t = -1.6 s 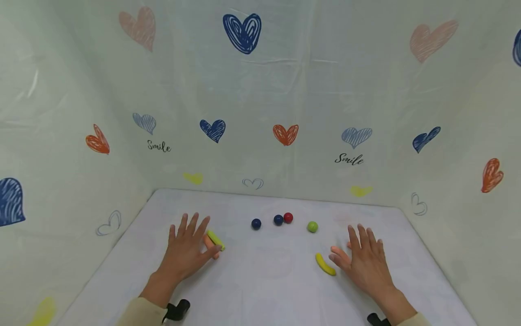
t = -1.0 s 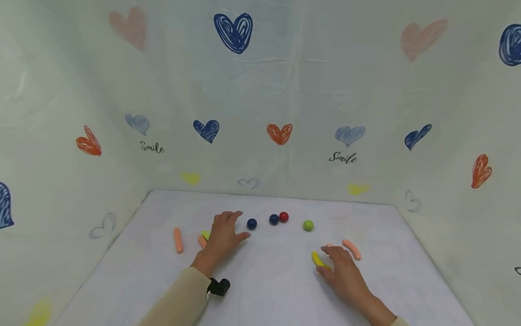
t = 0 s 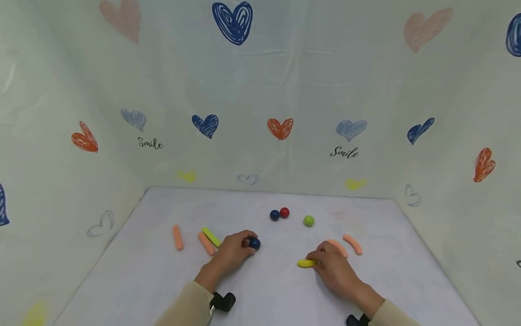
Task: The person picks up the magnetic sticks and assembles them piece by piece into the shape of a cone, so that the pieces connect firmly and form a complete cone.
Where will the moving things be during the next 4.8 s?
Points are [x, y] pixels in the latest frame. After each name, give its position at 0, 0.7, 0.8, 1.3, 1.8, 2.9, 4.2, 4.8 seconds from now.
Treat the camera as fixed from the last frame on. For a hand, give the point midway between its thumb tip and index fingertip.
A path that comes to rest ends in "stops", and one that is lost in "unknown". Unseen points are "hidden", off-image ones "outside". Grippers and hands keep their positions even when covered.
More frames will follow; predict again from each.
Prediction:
blue magnetic ball: [255, 244] [256, 248] [256, 249] [260, 253] [263, 254] [265, 253] [269, 255] [276, 263]
yellow curved magnetic stick: [307, 264] [300, 261] [301, 259] [298, 254] [290, 251] [280, 254] [267, 266] [261, 267]
left hand: [253, 247] [254, 251] [255, 252] [259, 255] [263, 257] [266, 256] [266, 270] [262, 274]
right hand: [310, 266] [299, 261] [297, 259] [292, 258] [289, 260] [282, 261] [275, 267] [271, 267]

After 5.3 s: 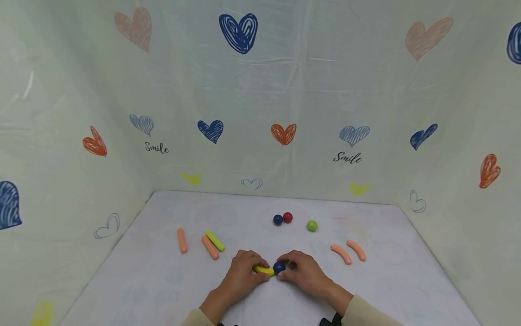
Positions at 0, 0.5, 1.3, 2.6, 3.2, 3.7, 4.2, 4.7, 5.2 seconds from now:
peach curved magnetic stick: [342, 253] [342, 253] [338, 251] [326, 253] [310, 256] [294, 258] stops
right hand: [274, 272] [295, 259] [333, 252] [322, 256] [304, 259] [287, 262] stops

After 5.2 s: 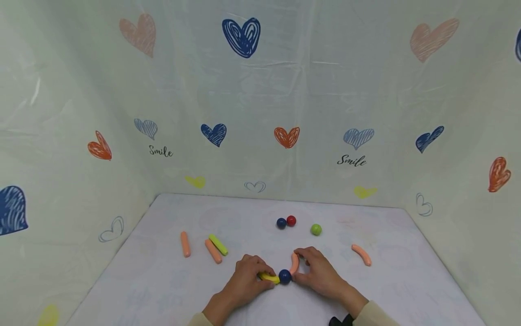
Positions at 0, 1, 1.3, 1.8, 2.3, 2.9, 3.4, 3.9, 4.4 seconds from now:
yellow curved magnetic stick: [270, 278] [273, 279] [275, 283] [280, 286] stops
peach curved magnetic stick: [295, 264] [293, 256] [290, 255] stops
blue magnetic ball: [281, 224] [281, 224] [281, 224] [281, 224] [281, 224] [281, 223] [279, 226] [270, 240] [273, 247]
left hand: [274, 285] [278, 287] [271, 287] [274, 288] [269, 236] [280, 225] [280, 230] [270, 243] [272, 250]

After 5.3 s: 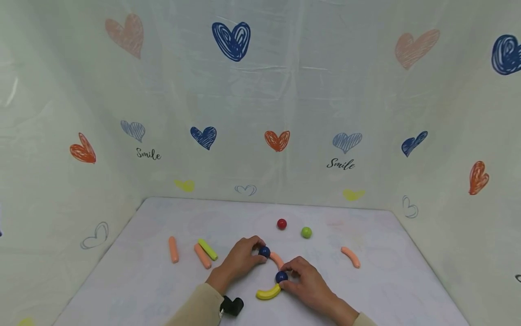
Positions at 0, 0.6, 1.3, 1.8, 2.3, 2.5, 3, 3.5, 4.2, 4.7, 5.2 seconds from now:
blue magnetic ball: [282, 278] [281, 278] [280, 282] [279, 285] [276, 285] [276, 285] [272, 284] [270, 282] [270, 282] [264, 277] [262, 274]
yellow curved magnetic stick: [269, 294] [268, 294] [266, 292] [263, 290] [262, 283] [267, 286] [264, 282] [262, 279] [261, 279] [256, 257] [259, 256]
peach curved magnetic stick: [278, 261] [278, 261] [281, 263] [285, 270] [288, 277] [288, 278] [286, 280] [286, 281] [285, 281] [281, 282] [273, 287]
blue magnetic ball: [265, 253] [265, 253] [271, 253] [278, 254] [287, 257] [287, 258] [290, 260] [291, 262] [291, 262] [291, 266] [288, 280]
left hand: [263, 256] [264, 255] [268, 297] [264, 297] [268, 289] [278, 292] [273, 289] [271, 286] [271, 286] [266, 282] [269, 290]
right hand: [277, 282] [276, 283] [276, 286] [282, 269] [282, 259] [281, 261] [285, 264] [286, 265] [286, 266] [289, 271] [285, 285]

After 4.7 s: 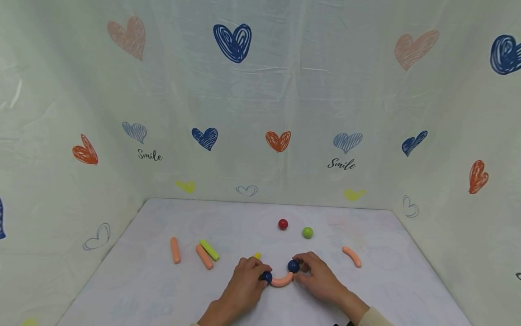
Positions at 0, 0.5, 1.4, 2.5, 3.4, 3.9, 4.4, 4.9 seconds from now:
blue magnetic ball: [266, 277] [263, 274] [259, 267] stops
peach curved magnetic stick: [282, 282] [274, 286] stops
blue magnetic ball: [293, 266] [290, 279] [287, 282] stops
peach curved magnetic stick: [353, 256] [353, 256] [353, 256] [349, 253] [333, 265] [333, 267] [335, 268] [313, 272]
left hand: [267, 282] [271, 289] stops
right hand: [291, 271] [287, 285] [285, 288] [348, 251] [330, 270] [329, 272] [330, 273] [308, 276]

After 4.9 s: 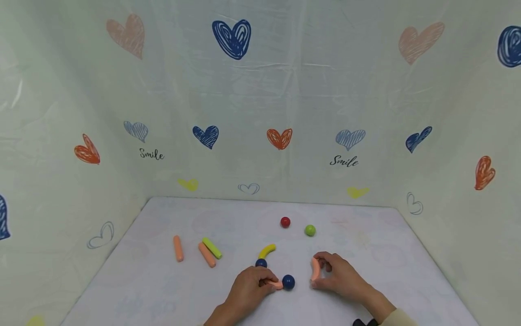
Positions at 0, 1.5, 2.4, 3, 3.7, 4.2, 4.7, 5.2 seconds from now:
blue magnetic ball: [261, 264] [261, 265] [261, 267] [262, 269] [264, 280] stops
yellow curved magnetic stick: [267, 250] [267, 250] [265, 252] [265, 252] [261, 260] stops
peach curved magnetic stick: [316, 270] [299, 273] [294, 265] stops
left hand: [276, 290] [276, 290] [277, 289] [266, 274] [266, 276] [260, 263] stops
right hand: [310, 275] [287, 280] [286, 287] [288, 285] [291, 286] [291, 286] [291, 286] [293, 273]

